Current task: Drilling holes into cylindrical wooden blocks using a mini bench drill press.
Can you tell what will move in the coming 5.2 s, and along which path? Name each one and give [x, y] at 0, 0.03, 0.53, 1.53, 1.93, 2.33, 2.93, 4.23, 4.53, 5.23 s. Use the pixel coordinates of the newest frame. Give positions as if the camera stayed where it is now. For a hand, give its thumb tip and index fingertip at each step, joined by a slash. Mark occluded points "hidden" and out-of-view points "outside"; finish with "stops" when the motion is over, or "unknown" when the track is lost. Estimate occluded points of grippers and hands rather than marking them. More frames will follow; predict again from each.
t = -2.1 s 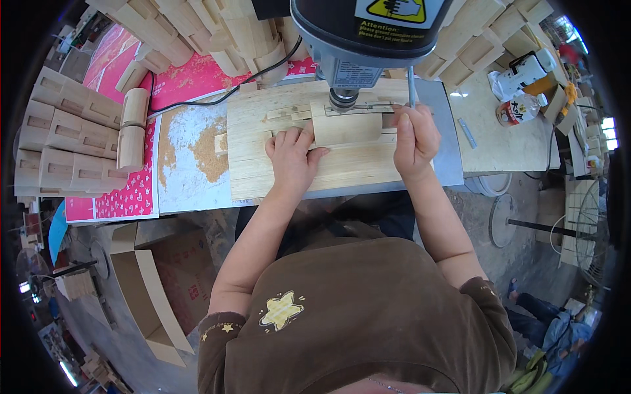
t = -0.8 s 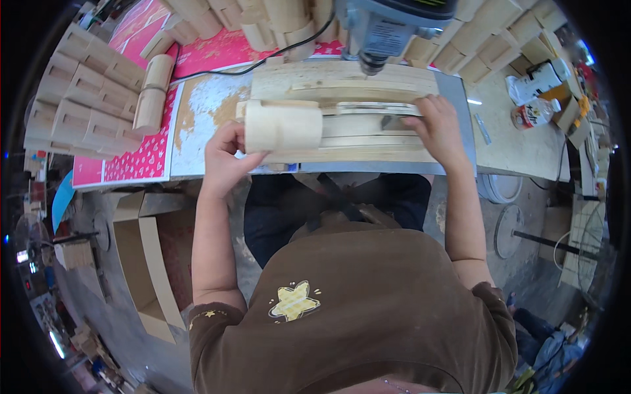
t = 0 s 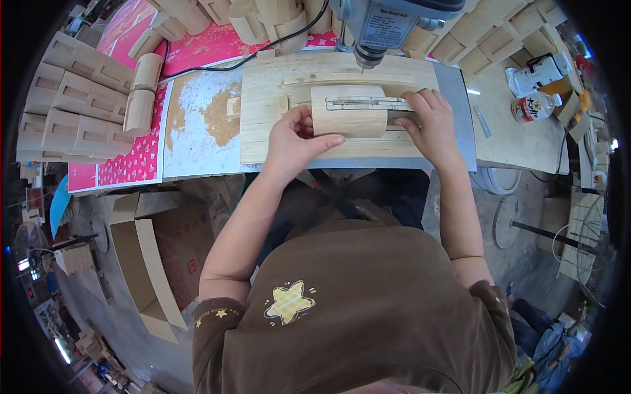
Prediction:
slotted cylindrical wooden block: [349, 112] [349, 111] [346, 89] [339, 93] [338, 92] [367, 90] [366, 90] [215, 118] [152, 118] [34, 123]
sliding wooden jig with guide arm: [392, 116] [392, 115] [389, 92] [388, 98] [387, 97] [413, 98] [411, 97] [370, 125] stops
left hand: [337, 137]/[322, 114] [338, 138]/[321, 114] [327, 123]/[310, 90] [321, 125]/[310, 96] [319, 125]/[308, 97] [345, 121]/[334, 94] [345, 121]/[334, 93] [187, 115]/[195, 113] [141, 119]/[135, 122] unknown
right hand: [400, 121]/[406, 99] [400, 120]/[405, 98] [393, 95]/[396, 66] [445, 86]/[439, 79] [457, 68]/[450, 62] outside [436, 85]/[431, 81] [411, 123]/[419, 106] [410, 125]/[418, 108] [418, 130]/[426, 113]

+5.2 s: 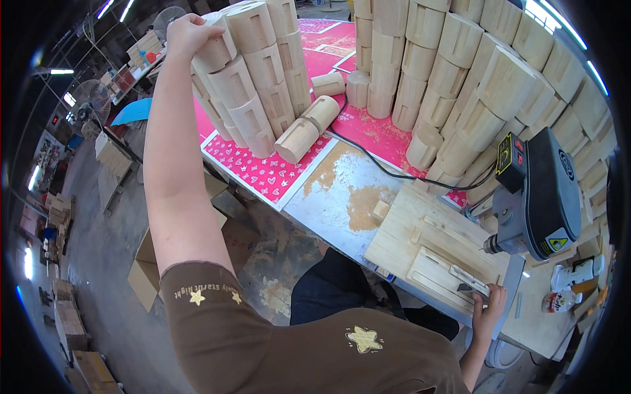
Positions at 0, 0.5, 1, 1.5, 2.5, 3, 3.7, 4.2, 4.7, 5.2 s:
slotted cylindrical wooden block: [297, 140] [297, 140] [297, 137] [317, 145] [380, 206] [421, 261] [433, 262] [456, 266] [453, 243] [451, 242]
sliding wooden jig with guide arm: [452, 281] [450, 280] [450, 278] [453, 278] [451, 274] [464, 277] [462, 281] [476, 283] [478, 263] [477, 262]
left hand: [219, 31]/[202, 25] [220, 31]/[193, 27] [308, 146]/[283, 150] [318, 145]/[299, 132] [363, 203]/[349, 161] [399, 271]/[405, 214] [407, 275]/[427, 229] [431, 282]/[435, 250] [428, 258]/[432, 229] [429, 258]/[432, 229]
right hand: [478, 295]/[490, 286] [476, 294]/[489, 286] [477, 293]/[490, 284] [477, 292]/[490, 284] [478, 285]/[489, 276] [488, 285]/[496, 277] [486, 285]/[495, 276] [483, 285]/[493, 273] [484, 262]/[498, 248] [579, 200]/[572, 204]

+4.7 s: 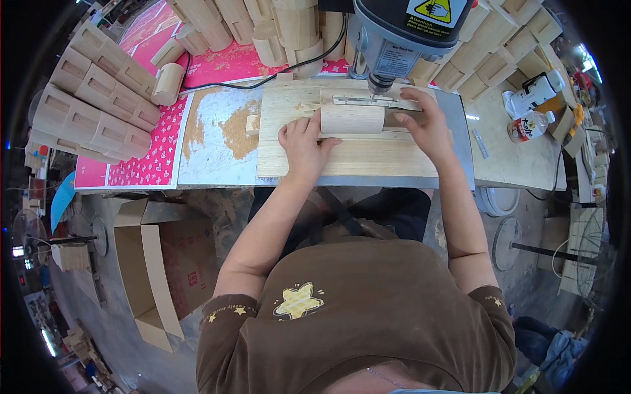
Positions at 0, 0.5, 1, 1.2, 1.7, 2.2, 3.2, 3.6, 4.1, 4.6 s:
slotted cylindrical wooden block: [352, 112] [350, 112] [351, 113] [347, 113] [368, 114] [371, 114] [280, 137] [323, 142] [364, 114] [348, 114]
sliding wooden jig with guide arm: [393, 117] [395, 118] [395, 120] [392, 118] [408, 119] [412, 121] [381, 143] [380, 147] [403, 120] [391, 121]
drill press feed lever with red knob: hidden hidden [433, 80] [443, 76] [448, 56] [436, 81] hidden hidden hidden hidden
left hand: [337, 142]/[319, 111] [338, 141]/[320, 111] [336, 141]/[317, 110] [333, 144]/[315, 112] [354, 142]/[338, 110] [354, 142]/[339, 111] [262, 145]/[260, 145] [304, 129]/[298, 145] [347, 154]/[332, 118] [331, 145]/[321, 116]
right hand: [400, 113]/[407, 90] outside [423, 106]/[420, 97] [451, 89]/[448, 88] [470, 40]/[463, 43] [441, 100]/[437, 94] [415, 140]/[423, 130] [411, 143]/[414, 129] [413, 121]/[415, 96] [489, 23]/[488, 11]

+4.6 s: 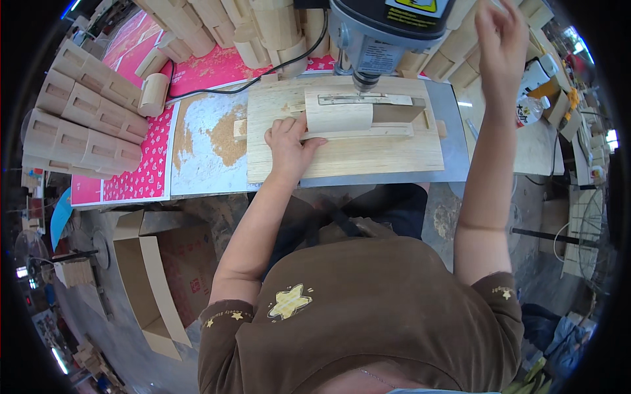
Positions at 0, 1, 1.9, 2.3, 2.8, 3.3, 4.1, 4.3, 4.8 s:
slotted cylindrical wooden block: [339, 110] [335, 111] [364, 110] [363, 110] [267, 127] [303, 138] [363, 118] [355, 109] [343, 110]
sliding wooden jig with guide arm: [384, 115] [381, 114] [405, 114] [406, 116] [374, 123] [374, 141] [403, 124] [395, 113] [387, 115]
drill press feed lever with red knob: hidden [441, 44] [429, 76] outside outside hidden hidden hidden hidden
left hand: [324, 143]/[311, 115] [324, 142]/[312, 115] [345, 139]/[333, 111] [347, 136]/[337, 111] [256, 142]/[250, 137] [281, 126]/[278, 142] [349, 156]/[330, 123] [342, 146]/[323, 112] [327, 142]/[313, 111]
right hand: [481, 11]/outside [460, 31]/[455, 40] [431, 95]/[429, 91] outside [405, 120]/[409, 104] [401, 137]/[406, 117] [406, 126]/[408, 101] [401, 112]/[404, 83] outside

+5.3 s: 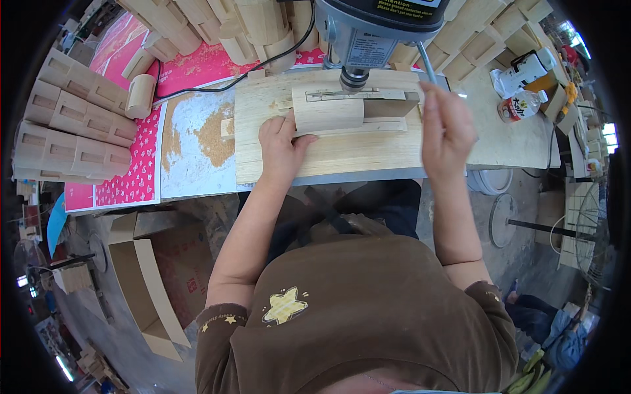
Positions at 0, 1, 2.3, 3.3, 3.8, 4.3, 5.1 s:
slotted cylindrical wooden block: [328, 108] [352, 105] [250, 133] [112, 185] [131, 142] [109, 195] [105, 188]
sliding wooden jig with guide arm: [376, 109] [397, 108] [366, 126] [367, 139] [368, 138] [375, 142] [375, 138]
left hand: [313, 140]/[298, 109] [334, 136]/[320, 107] [234, 141]/[233, 137] [116, 186]/[103, 192] [137, 145]/[123, 143] [113, 197]/[103, 200] [145, 121]/[129, 124]
right hand: [423, 94]/[420, 89] [418, 95]/[415, 93] [404, 123]/[408, 106] [407, 137]/[409, 116] [406, 137]/[409, 118] [412, 139]/[414, 119] [411, 140]/[417, 121]

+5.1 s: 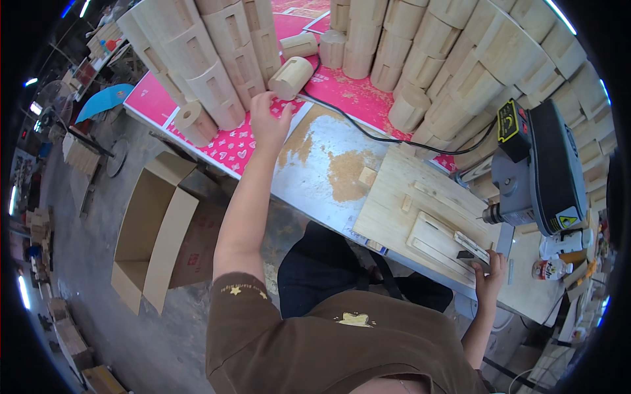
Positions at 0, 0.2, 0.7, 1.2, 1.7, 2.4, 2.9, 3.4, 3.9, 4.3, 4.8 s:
slotted cylindrical wooden block: [291, 78] [286, 78] [292, 74] [297, 86] [289, 113] [338, 151] [420, 222] [455, 234] [443, 213] stops
sliding wooden jig with guide arm: [453, 250] [450, 249] [448, 250] [449, 252] [449, 247] [449, 247] [455, 245] [474, 249] [468, 233] stops
left hand: [285, 106]/[269, 95] [295, 89]/[275, 90] [304, 90]/[283, 68] [309, 83]/[287, 60] [291, 120]/[274, 113] [333, 148]/[316, 149] [423, 213]/[397, 212] [430, 255]/[432, 223] [418, 229]/[422, 199] stops
right hand: [476, 264]/[487, 253] [473, 265]/[484, 254] [471, 266]/[483, 254] [470, 267]/[483, 256] [473, 264]/[485, 252] [470, 259]/[483, 246] [473, 254]/[485, 242] [476, 250]/[488, 236] [496, 230]/[510, 220] [580, 174]/[572, 164] [504, 243]/[508, 233]

